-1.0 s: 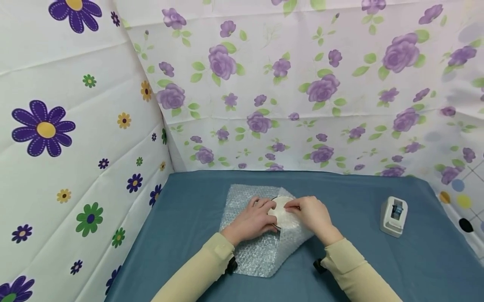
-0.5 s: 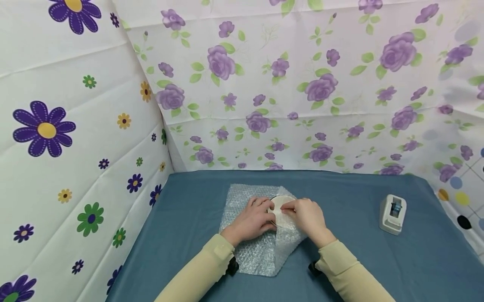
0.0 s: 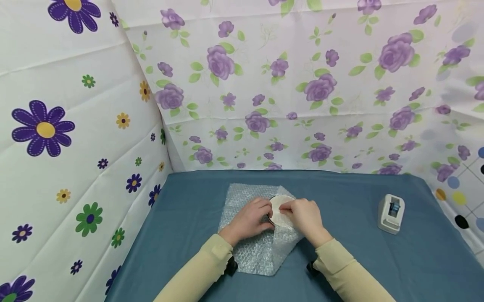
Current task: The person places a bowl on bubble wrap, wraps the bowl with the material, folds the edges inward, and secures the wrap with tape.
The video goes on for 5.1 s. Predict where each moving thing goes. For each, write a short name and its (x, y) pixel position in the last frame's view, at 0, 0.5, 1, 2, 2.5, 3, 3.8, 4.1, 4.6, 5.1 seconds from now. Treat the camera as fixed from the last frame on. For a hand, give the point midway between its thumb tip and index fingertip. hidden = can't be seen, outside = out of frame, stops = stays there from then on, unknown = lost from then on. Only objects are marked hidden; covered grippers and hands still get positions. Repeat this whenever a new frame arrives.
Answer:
clear bubble wrap sheet: (263, 234) (262, 234) (261, 234) (262, 234) (261, 233) (254, 227) stops
left hand: (269, 220) (269, 216) (269, 222) (270, 222) (270, 222) (234, 187) (231, 194) (231, 193) (230, 187) (243, 191)
right hand: (276, 208) (274, 209) (275, 209) (276, 224) (277, 226) (277, 227) (277, 228) stops

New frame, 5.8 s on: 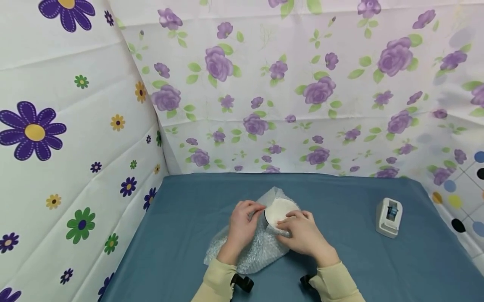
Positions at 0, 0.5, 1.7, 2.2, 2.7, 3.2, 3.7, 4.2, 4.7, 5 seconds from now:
clear bubble wrap sheet: (262, 233) (267, 236) (271, 236) (271, 238) (269, 238) (268, 239) (257, 235) stops
left hand: (262, 207) (271, 215) (268, 217) (272, 219) (272, 220) (269, 222) (227, 229) (215, 234) (213, 242) (212, 251)

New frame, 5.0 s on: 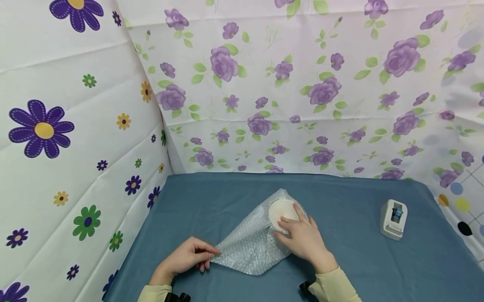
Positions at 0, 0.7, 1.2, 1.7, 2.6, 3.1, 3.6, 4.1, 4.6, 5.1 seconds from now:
clear bubble wrap sheet: (259, 234) (262, 232) (267, 229) (271, 227) (278, 225) (275, 225) (278, 225) (280, 226) stops
left hand: (215, 250) (215, 244) (227, 225) (243, 221) (268, 218) (263, 216) (267, 221) (267, 215) (268, 217) (278, 223)

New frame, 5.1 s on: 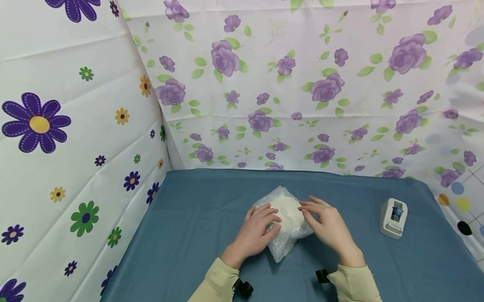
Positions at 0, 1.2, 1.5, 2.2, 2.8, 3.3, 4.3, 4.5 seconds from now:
left hand: (277, 220) (286, 226) (290, 225) (289, 225) (283, 228) stops
right hand: (296, 208) (303, 206) (324, 211) (406, 225) (392, 220) (388, 220) (397, 227) (394, 229)

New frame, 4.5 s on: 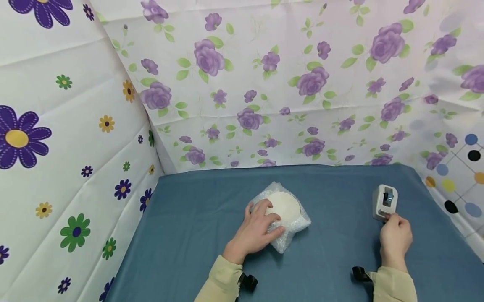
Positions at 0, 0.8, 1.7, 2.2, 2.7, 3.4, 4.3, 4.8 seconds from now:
strip of clear tape: hidden hidden (386, 215) (386, 216) (344, 211) (285, 204) stops
right hand: (386, 215) (387, 216) (380, 227) (382, 230) unknown

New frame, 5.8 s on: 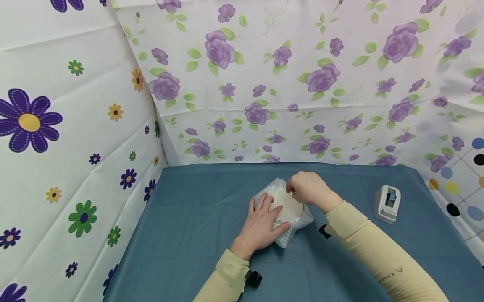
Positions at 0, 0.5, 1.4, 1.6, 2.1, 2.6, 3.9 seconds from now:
right hand: (287, 193) (289, 190) (285, 199) (285, 199) (286, 197) (287, 196) (296, 198)

